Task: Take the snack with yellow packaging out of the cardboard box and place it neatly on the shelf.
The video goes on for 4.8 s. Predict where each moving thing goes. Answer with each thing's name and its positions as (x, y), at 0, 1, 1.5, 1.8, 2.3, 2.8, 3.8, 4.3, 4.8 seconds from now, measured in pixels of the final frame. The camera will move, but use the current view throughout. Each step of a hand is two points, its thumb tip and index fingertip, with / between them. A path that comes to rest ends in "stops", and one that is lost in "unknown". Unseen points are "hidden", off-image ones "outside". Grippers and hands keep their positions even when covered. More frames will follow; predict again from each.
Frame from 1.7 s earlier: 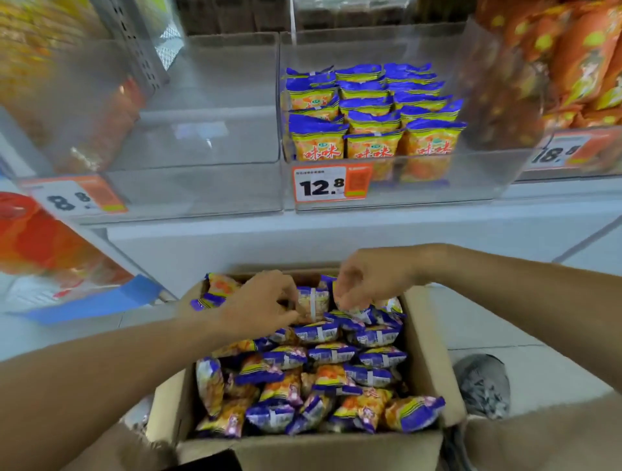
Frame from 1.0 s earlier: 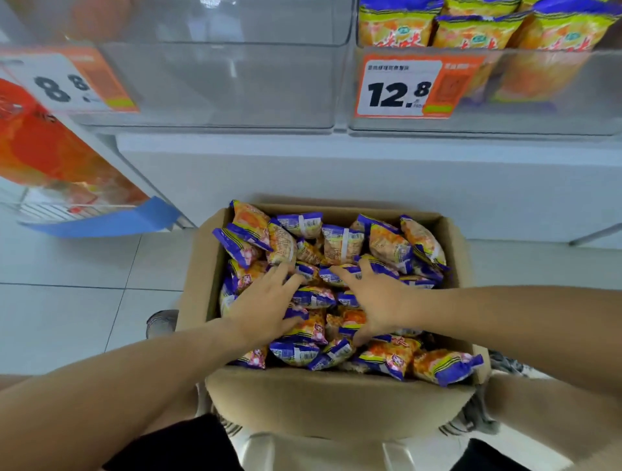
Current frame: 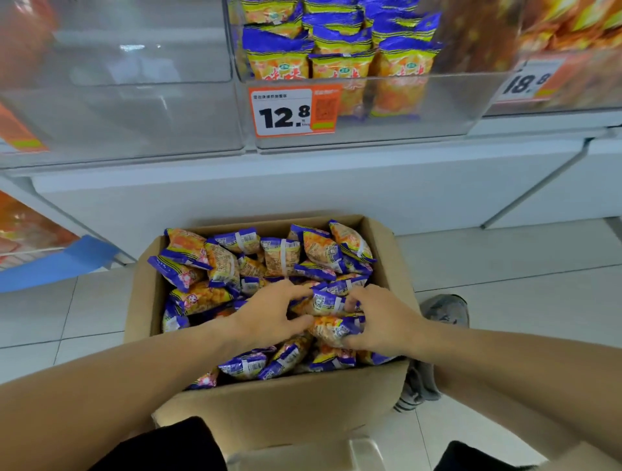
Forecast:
yellow snack packet with blue ends: (317, 304) (213, 130) (198, 110) (208, 125) (198, 113) (213, 127) outside (292, 37) (296, 70)
yellow snack packet with blue ends: (336, 328) (316, 172) (295, 144) (281, 141) (282, 158) (282, 154) outside (362, 66) (346, 96)
left hand: (315, 314)/(316, 287) (198, 142)/(230, 135) (203, 101)/(232, 115) (232, 141)/(220, 95) (221, 159)/(247, 138) (232, 133)/(246, 127) outside (296, 61)/(286, 15) (274, 63)/(278, 77)
right hand: (340, 342)/(344, 311) (325, 133)/(318, 149) (315, 91)/(287, 117) (283, 136)/(285, 120) (281, 176)/(288, 97) (271, 184)/(283, 115) outside (364, 61)/(366, 37) (360, 66)/(352, 70)

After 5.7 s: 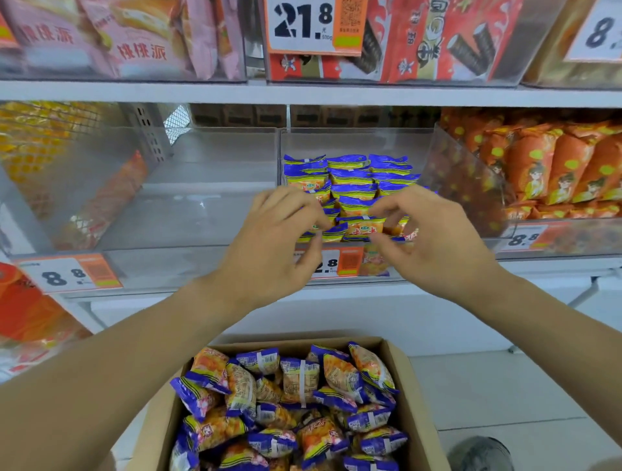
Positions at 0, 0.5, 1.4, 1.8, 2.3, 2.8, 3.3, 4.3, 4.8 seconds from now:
yellow snack packet with blue ends: (241, 390) (241, 390) (241, 390) (252, 398) (280, 348) (281, 272) (265, 259) (321, 220) (413, 223)
yellow snack packet with blue ends: (321, 439) (316, 445) (289, 469) (299, 425) (313, 367) (338, 272) (343, 253) (338, 280) (409, 267)
left hand: (321, 237)/(326, 226) (271, 442)/(276, 414) (239, 408)/(225, 385) (255, 401)/(251, 408) (284, 350)/(268, 328) (283, 256)/(315, 268) (287, 259)/(287, 253) (340, 297)/(335, 247) (447, 306)/(416, 203)
right hand: (372, 237)/(370, 215) (326, 452)/(314, 420) outside/(294, 442) (295, 428)/(309, 404) (291, 408)/(315, 335) (316, 314)/(315, 265) (336, 299)/(333, 223) (351, 316)/(328, 236) (426, 298)/(408, 213)

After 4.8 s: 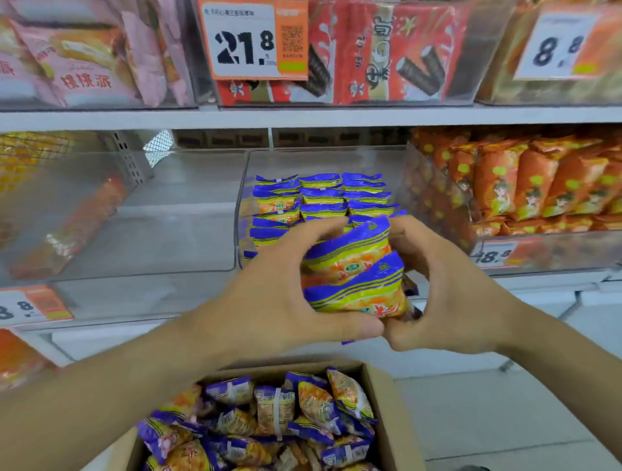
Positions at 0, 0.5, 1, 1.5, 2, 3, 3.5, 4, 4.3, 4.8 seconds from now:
yellow snack packet with blue ends: (348, 251) (388, 163) (413, 161) (393, 171) (388, 178) stops
yellow snack packet with blue ends: (358, 294) (396, 186) (413, 172) (393, 186) (395, 196) stops
yellow snack packet with blue ends: (350, 393) (350, 393) (350, 393) (350, 393) (350, 393) (350, 393) (344, 384) (352, 394) (349, 403) (337, 422)
left hand: (386, 339)/(362, 226) (395, 197)/(375, 165) (418, 171)/(399, 164) (398, 196)/(384, 175) (403, 203)/(387, 178) (313, 388)/(315, 389) outside/(247, 466) outside outside outside
right hand: (378, 326)/(357, 236) (422, 274)/(453, 201) (422, 266)/(459, 201) (434, 264)/(460, 191) (427, 267)/(463, 187) (333, 320)/(357, 344) (336, 420)/(337, 387) (358, 402)/(356, 404) (342, 405)/(354, 384) (325, 436)/(346, 414)

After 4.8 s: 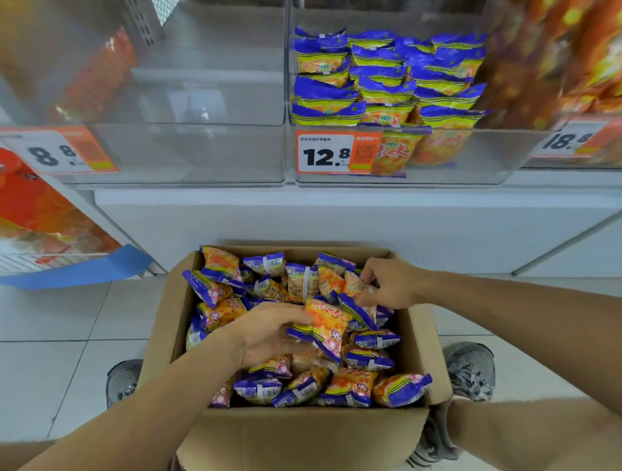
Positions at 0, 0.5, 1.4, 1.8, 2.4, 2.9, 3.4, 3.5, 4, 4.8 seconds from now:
yellow snack packet with blue ends: (322, 328) (330, 258) (270, 165) (253, 151) (286, 90) (355, 121) outside outside (526, 20) (484, 71)
yellow snack packet with blue ends: (361, 293) (407, 227) (318, 140) (318, 148) (315, 165) (359, 178) (472, 43) (489, 23) (506, 42) (470, 100)
left hand: (318, 320)/(323, 321) (326, 265)/(329, 244) (265, 149)/(278, 138) (265, 129)/(281, 127) (314, 161)/(306, 118) (344, 112)/(342, 100) (456, 80)/(465, 2) (478, 60)/outside (508, 62)/(491, 24) (470, 107)/(471, 59)
right hand: (354, 298)/(372, 286) (387, 221)/(383, 226) (333, 178)/(296, 113) (320, 172)/(329, 88) (320, 205)/(319, 92) (368, 194)/(360, 93) (493, 116)/(564, 26) (505, 127)/(574, 46) (503, 141)/(576, 50) (506, 139)/(589, 48)

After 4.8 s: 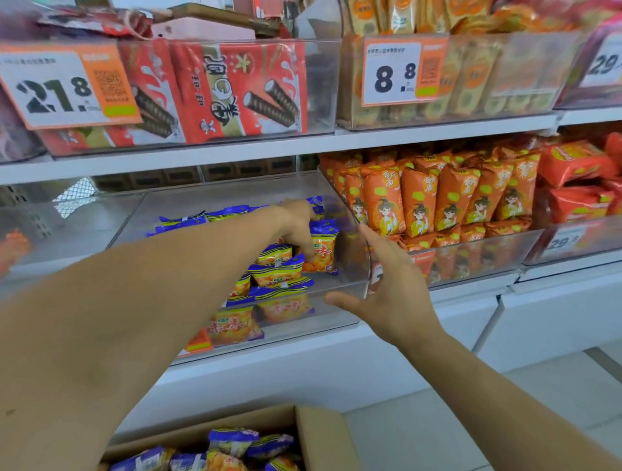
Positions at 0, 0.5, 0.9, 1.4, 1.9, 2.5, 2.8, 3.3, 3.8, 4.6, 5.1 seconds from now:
yellow snack packet with blue ends: hidden hidden outside outside outside outside outside outside outside (53, 420) (56, 398)
yellow snack packet with blue ends: hidden hidden outside outside outside outside outside outside outside (157, 389) (99, 418)
left hand: (317, 258)/(313, 217) (282, 227)/(286, 225) (222, 466)/(226, 468) outside outside outside outside outside outside/(49, 448) (38, 431)/(76, 395) (78, 431)/(103, 362)
right hand: (327, 297)/(359, 220) (327, 299)/(360, 229) (250, 430)/(253, 419) outside outside outside outside outside outside/(138, 415) (131, 403)/(158, 367) (82, 436)/(110, 379)

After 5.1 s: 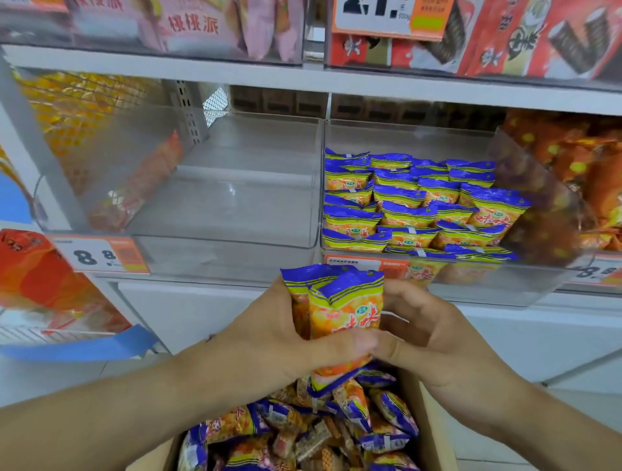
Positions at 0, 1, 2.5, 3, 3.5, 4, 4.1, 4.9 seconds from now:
yellow snack packet with blue ends: (302, 296) (420, 264) (516, 205) (501, 213) (509, 217) (499, 214) stops
yellow snack packet with blue ends: (344, 325) (448, 313) (513, 232) (501, 237) (503, 245) (505, 249) stops
yellow snack packet with blue ends: (353, 404) (353, 404) (353, 404) (353, 404) (353, 404) (353, 404) (353, 404) (333, 390)
left hand: (378, 336)/(345, 279) (488, 376)/(446, 234) (537, 245)/(507, 204) (520, 248)/(490, 209) (533, 239)/(508, 202) (519, 300)/(511, 305) (461, 337)/(454, 342) (233, 404)/(227, 354)
right hand: (360, 338)/(355, 295) (439, 360)/(441, 267) (523, 267)/(583, 218) (523, 263)/(596, 210) (525, 270)/(587, 219) (455, 372)/(457, 354) (437, 409)/(437, 385) (317, 409)/(327, 374)

